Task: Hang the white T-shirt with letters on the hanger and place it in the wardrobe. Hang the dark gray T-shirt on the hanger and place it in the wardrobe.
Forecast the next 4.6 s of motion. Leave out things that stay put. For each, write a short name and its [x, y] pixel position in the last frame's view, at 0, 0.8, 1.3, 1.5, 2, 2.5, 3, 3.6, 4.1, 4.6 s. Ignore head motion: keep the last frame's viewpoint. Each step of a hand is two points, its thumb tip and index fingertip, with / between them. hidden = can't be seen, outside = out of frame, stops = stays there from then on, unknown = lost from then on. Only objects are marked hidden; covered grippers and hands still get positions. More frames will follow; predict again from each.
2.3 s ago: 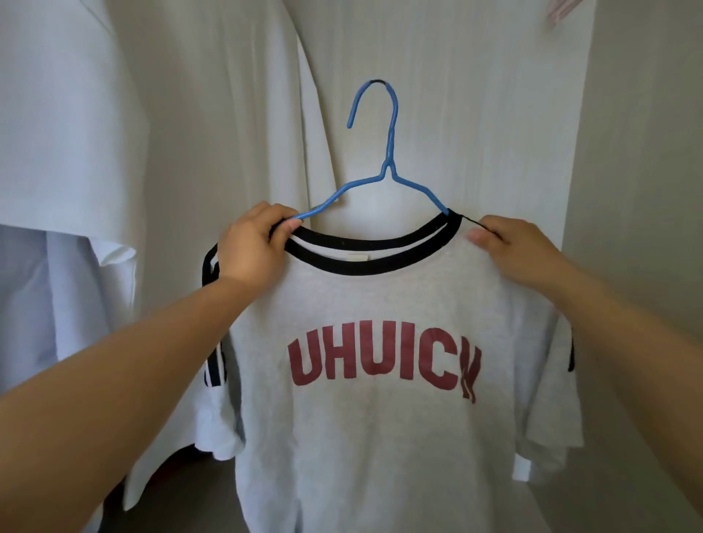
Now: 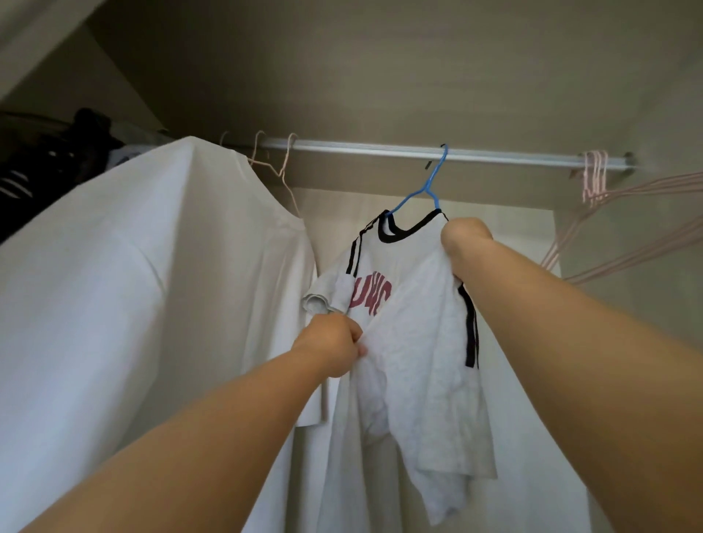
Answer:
white T-shirt with red letters: [401, 352] [344, 365] [306, 363] [280, 352] [242, 342] [242, 407] [242, 407] hidden hidden hidden
blue hanger: hidden [415, 164] [355, 155] [314, 160] [277, 156] [290, 167] hidden hidden hidden hidden
left hand: [364, 345]/[355, 351] [366, 188]/[345, 203] [281, 221]/[286, 195] [229, 212]/[235, 182] [132, 213]/[170, 185] [136, 321]/[149, 249] unknown

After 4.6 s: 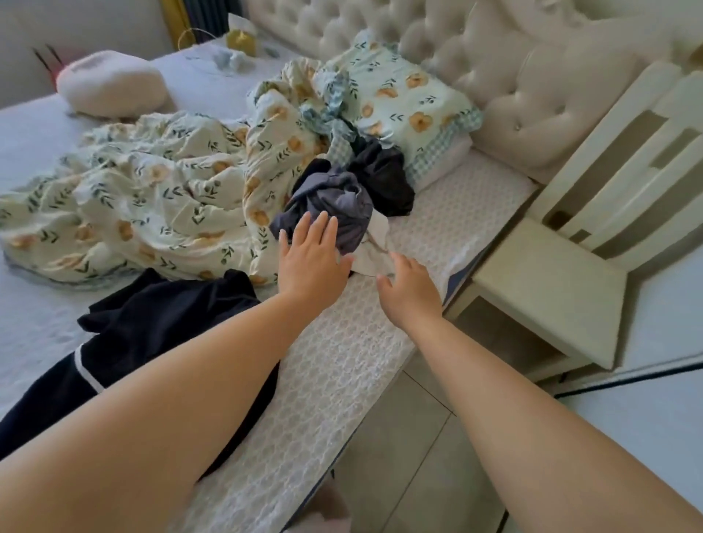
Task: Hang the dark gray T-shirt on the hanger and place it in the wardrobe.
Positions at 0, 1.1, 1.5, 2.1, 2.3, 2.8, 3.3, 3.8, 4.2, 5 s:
dark gray T-shirt: [327, 203] [330, 193] [332, 193] [327, 177] [317, 177] [362, 172] [439, 295] [547, 380] outside hidden
left hand: [351, 247]/[331, 210] [338, 201]/[330, 200] [316, 206]/[317, 207] [304, 165]/[307, 174] [276, 136]/[261, 155] [375, 74]/[345, 42] [444, 13]/[435, 2] [544, 105]/[539, 46] outside unknown
right hand: [381, 267]/[392, 245] [341, 209]/[350, 203] [326, 224]/[316, 219] [338, 192]/[333, 195] [333, 153]/[336, 163] [395, 38]/[395, 63] [620, 206]/[634, 203] outside outside unknown

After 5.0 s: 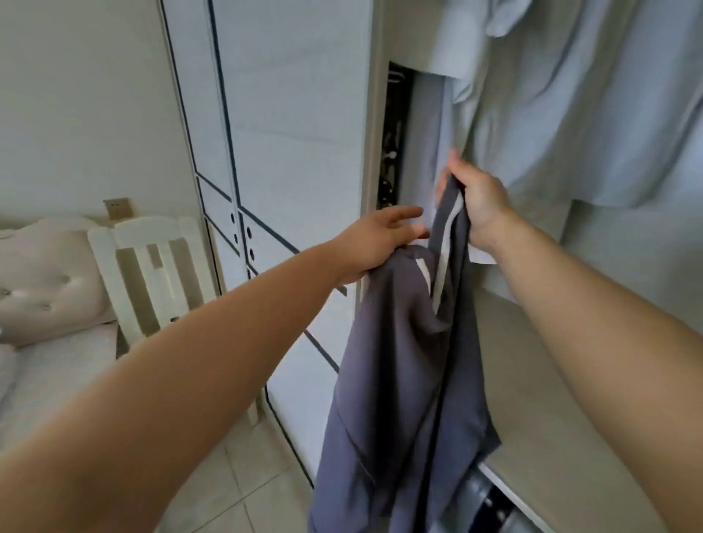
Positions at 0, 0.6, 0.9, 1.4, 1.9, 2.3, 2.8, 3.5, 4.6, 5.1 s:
dark gray T-shirt: [406, 379] [514, 333] [523, 312] [583, 321] [555, 330] [567, 325] [669, 218] outside outside outside
left hand: [423, 228]/[426, 221] [515, 148]/[509, 157] [529, 143]/[519, 153] [562, 171]/[572, 187] [578, 157]/[595, 164] [563, 111]/[578, 120] outside/[649, 10] outside unknown
right hand: [443, 147]/[440, 183] [542, 219]/[542, 201] [626, 192]/[619, 179] [679, 181]/[653, 175] [676, 197]/[675, 197] [658, 287]/[644, 292] outside outside unknown

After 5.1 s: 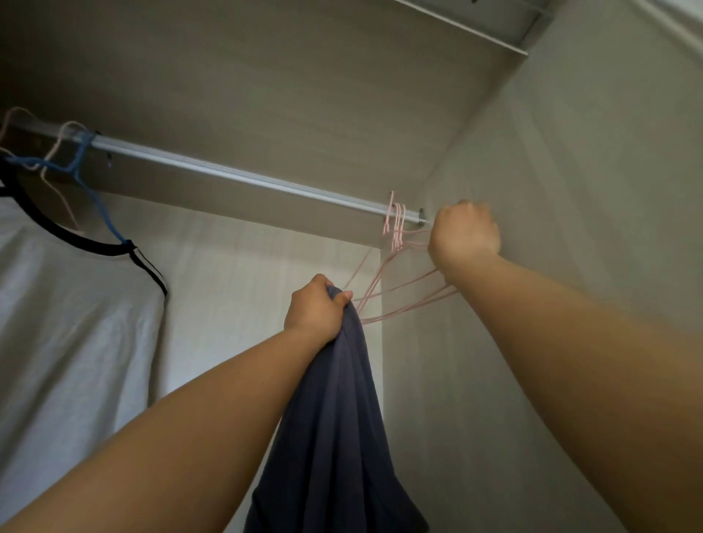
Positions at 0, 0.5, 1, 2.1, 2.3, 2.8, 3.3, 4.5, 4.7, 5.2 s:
dark gray T-shirt: [335, 434] outside outside hidden hidden hidden hidden hidden hidden hidden
pink wire hanger: [390, 236] [328, 284] [249, 501] outside outside outside outside outside outside outside
left hand: [346, 286]/[333, 295] [283, 378]/[269, 389] outside outside outside outside outside outside outside outside
right hand: [454, 224]/[450, 220] [418, 290]/[408, 281] outside outside outside outside outside outside unknown

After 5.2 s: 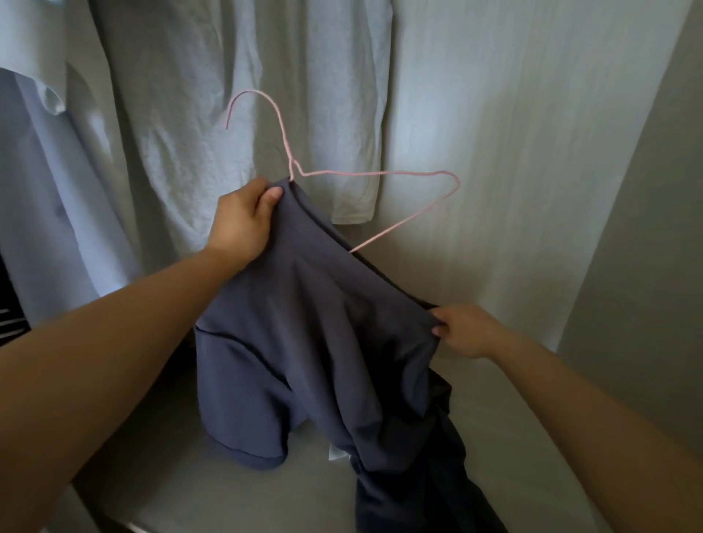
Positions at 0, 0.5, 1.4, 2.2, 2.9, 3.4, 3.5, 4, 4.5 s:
dark gray T-shirt: [330, 352] [345, 353] [360, 367] [385, 368] [406, 360] [402, 336] [413, 308] [500, 97] outside
pink wire hanger: [299, 181] [340, 228] [385, 240] [443, 187] [420, 168] [409, 130] [415, 89] outside outside
left hand: [271, 183]/[267, 200] [315, 221]/[304, 227] [361, 230]/[357, 240] [321, 201]/[323, 221] [319, 182]/[323, 192] [304, 145]/[308, 157] [307, 114]/[309, 127] outside outside
right hand: [435, 326]/[425, 327] [480, 266]/[467, 272] [481, 219]/[462, 225] [469, 192]/[460, 205] [504, 211]/[500, 214] [506, 174]/[504, 197] [520, 125]/[519, 148] outside outside

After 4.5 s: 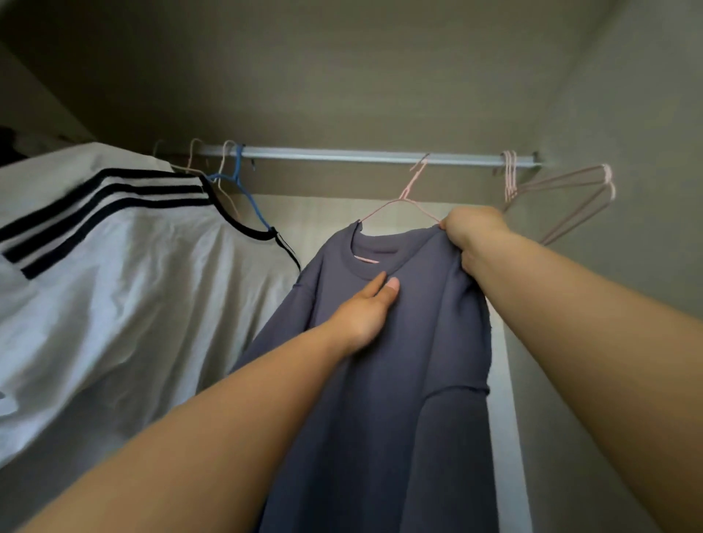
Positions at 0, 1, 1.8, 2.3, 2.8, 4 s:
dark gray T-shirt: [390, 385] [381, 328] [327, 368] [328, 344] [245, 338] [172, 468]
pink wire hanger: [403, 204] [389, 182] [378, 190] [377, 181] [309, 186] [252, 190]
left hand: [396, 277]/[388, 268] [367, 227]/[369, 220] [353, 217]/[344, 221] [268, 214]/[292, 156] [188, 212]/[203, 159] [164, 387]/[178, 322]
right hand: [447, 220]/[448, 220] [430, 203]/[434, 200] [365, 205]/[350, 206] [358, 233]/[366, 233] [281, 230]/[287, 229] [180, 373]/[205, 339]

